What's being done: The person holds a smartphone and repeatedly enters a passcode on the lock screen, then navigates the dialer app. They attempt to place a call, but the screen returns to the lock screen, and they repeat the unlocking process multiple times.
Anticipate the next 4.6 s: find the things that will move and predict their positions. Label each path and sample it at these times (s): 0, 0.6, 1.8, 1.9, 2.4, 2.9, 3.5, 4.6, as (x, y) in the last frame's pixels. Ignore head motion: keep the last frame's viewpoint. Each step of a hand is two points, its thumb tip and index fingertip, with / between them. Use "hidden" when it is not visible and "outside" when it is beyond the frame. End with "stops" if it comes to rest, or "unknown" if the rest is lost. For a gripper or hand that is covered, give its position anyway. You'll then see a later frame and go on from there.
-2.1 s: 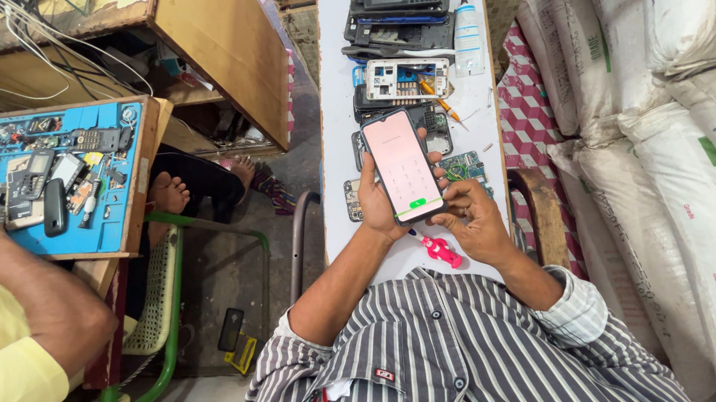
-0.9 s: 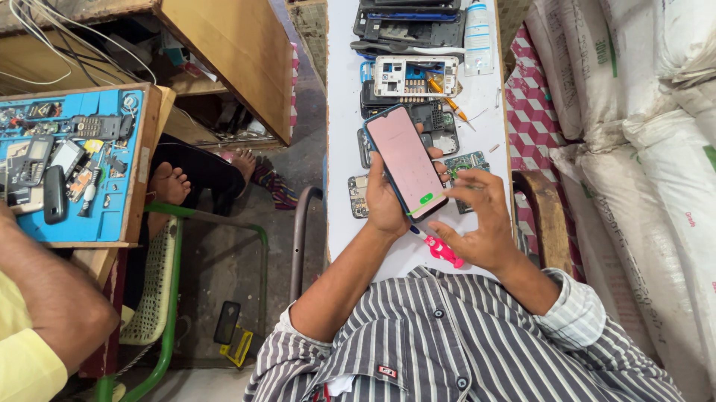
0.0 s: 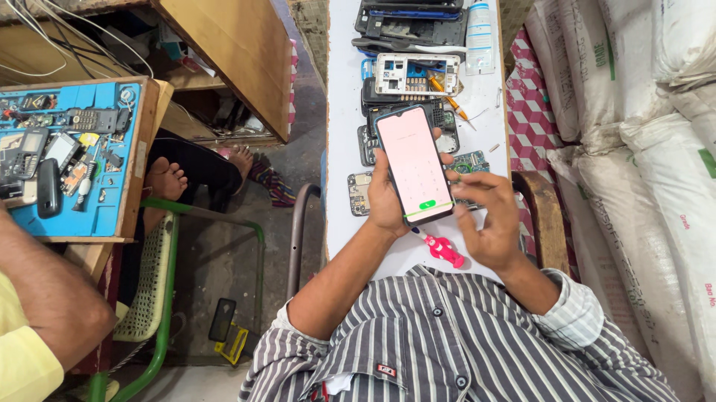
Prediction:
left hand: (373, 147)/(434, 131) (373, 145)/(440, 130) (368, 156)/(436, 130) (367, 158)/(436, 130) (369, 151)/(439, 132) (371, 147)/(437, 133) (366, 151)/(437, 137) (382, 152)/(444, 153)

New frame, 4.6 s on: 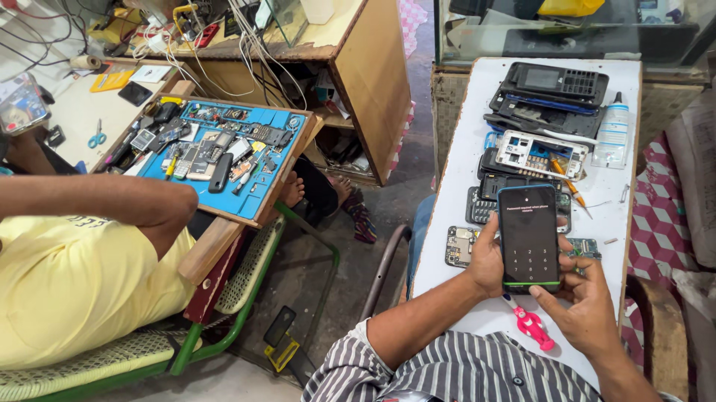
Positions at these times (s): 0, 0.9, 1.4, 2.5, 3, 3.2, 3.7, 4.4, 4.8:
right hand: (535, 292)/(560, 262) (542, 288)/(557, 264) (546, 284)/(558, 265) (553, 277)/(559, 266) (554, 277)/(556, 268) (554, 278)/(556, 267) (555, 278)/(555, 267) (555, 281)/(557, 269) (562, 291)/(557, 272)

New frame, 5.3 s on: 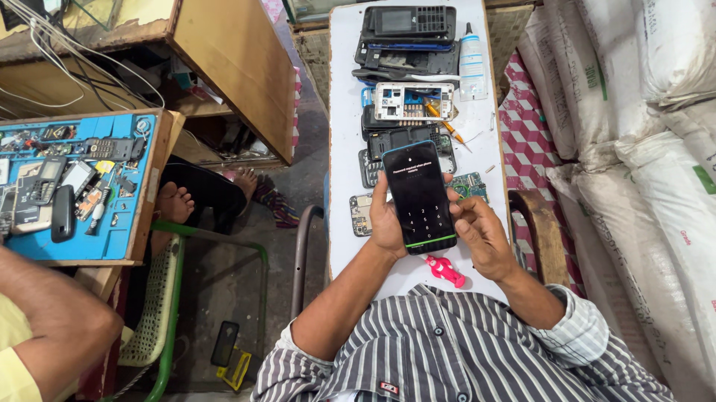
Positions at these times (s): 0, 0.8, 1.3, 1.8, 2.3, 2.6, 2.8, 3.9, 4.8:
blue smartphone with green rubber band: (420, 197) (420, 198) (421, 198) (420, 199) (420, 199) (418, 201) (409, 198) (438, 211) (443, 212)
left hand: (377, 171)/(447, 175) (382, 172)/(448, 175) (381, 174)/(448, 177) (381, 173)/(447, 177) (380, 173)/(446, 178) (373, 178)/(436, 170) (374, 188)/(410, 161) (447, 216)/(438, 169) (410, 208)/(449, 179)
right hand: (459, 223)/(453, 212) (459, 222)/(452, 218) (458, 223)/(452, 219) (457, 224)/(451, 217) (457, 223)/(451, 217) (455, 223)/(450, 214) (442, 248)/(447, 202) (432, 257)/(450, 187) (438, 253)/(454, 186)

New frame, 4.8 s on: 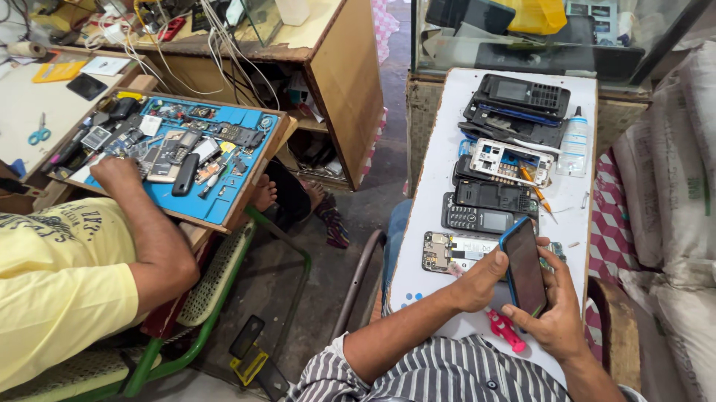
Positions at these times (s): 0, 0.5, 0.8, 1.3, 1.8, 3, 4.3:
blue smartphone with green rubber band: (524, 269) (525, 272) (522, 270) (521, 271) (529, 281) (534, 277) (524, 284)
left hand: (499, 254)/(538, 240) (500, 252)/(536, 235) (493, 246)/(525, 223) (498, 247)/(521, 219) (534, 285)/(521, 216) (489, 262)/(544, 249) (518, 271)/(538, 262)
right hand: (505, 308)/(538, 249) (503, 308)/(542, 246) (503, 309)/(539, 246) (503, 309)/(540, 246) (528, 314)/(540, 248) (583, 283)/(498, 283) (566, 284)/(509, 278)

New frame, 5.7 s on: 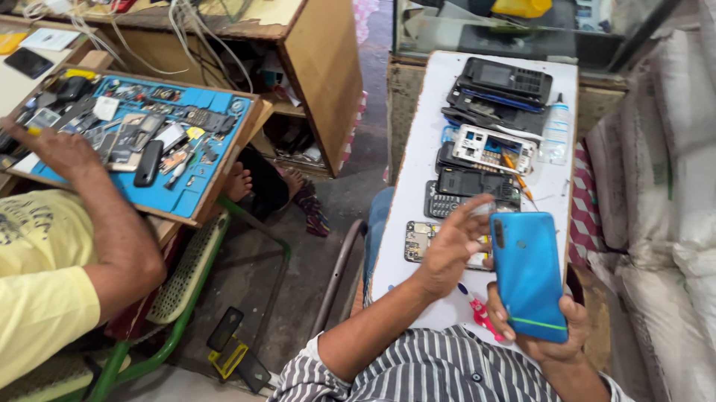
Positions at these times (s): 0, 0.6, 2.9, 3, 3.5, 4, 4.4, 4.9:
blue smartphone with green rubber band: (528, 275) (534, 272) (526, 266) (523, 251) (517, 274) (510, 277) (502, 273) (502, 270)
left hand: (478, 249)/(488, 200) outside outside outside (533, 282)/(511, 210) (522, 273)/(507, 213) (506, 255)/(502, 221) (505, 258)/(494, 210)
right hand: (570, 300)/(501, 263) (560, 303)/(507, 257) (549, 291)/(501, 256) (548, 289)/(501, 265) (527, 309)/(505, 258) (514, 307)/(499, 256) (509, 314)/(501, 255) (507, 303)/(497, 253)

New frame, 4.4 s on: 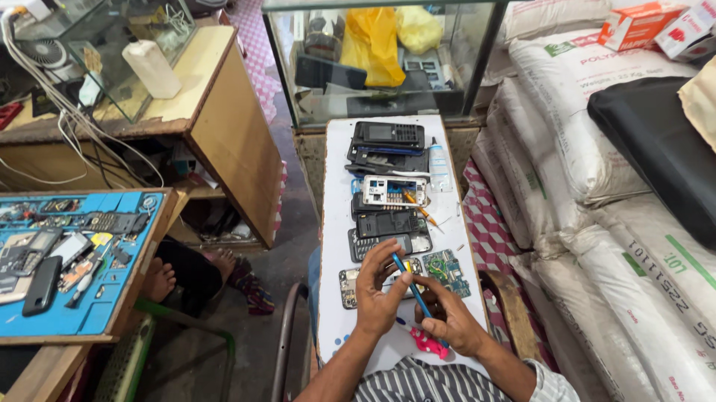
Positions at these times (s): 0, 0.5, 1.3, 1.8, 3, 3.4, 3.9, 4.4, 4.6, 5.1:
blue smartphone with green rubber band: (414, 291) (415, 290) (412, 296) (418, 300) (411, 297) (407, 298) (400, 301) (406, 297) (407, 296) (395, 296)
left hand: (409, 275)/(400, 248) (411, 278)/(393, 240) (406, 285)/(395, 250) (404, 286)/(406, 252) (369, 269)/(414, 268) (357, 268)/(409, 267) (344, 273)/(392, 260) (356, 274)/(410, 261) (358, 275)/(415, 266) (341, 281)/(404, 268)
right hand: (428, 325)/(414, 277) (426, 317)/(413, 277) (422, 331)/(411, 273) (417, 341)/(416, 266) (407, 337)/(433, 260) (403, 341)/(428, 262) (404, 350)/(423, 267) (406, 345)/(430, 269) (406, 345)/(431, 270) (408, 345)/(426, 272)

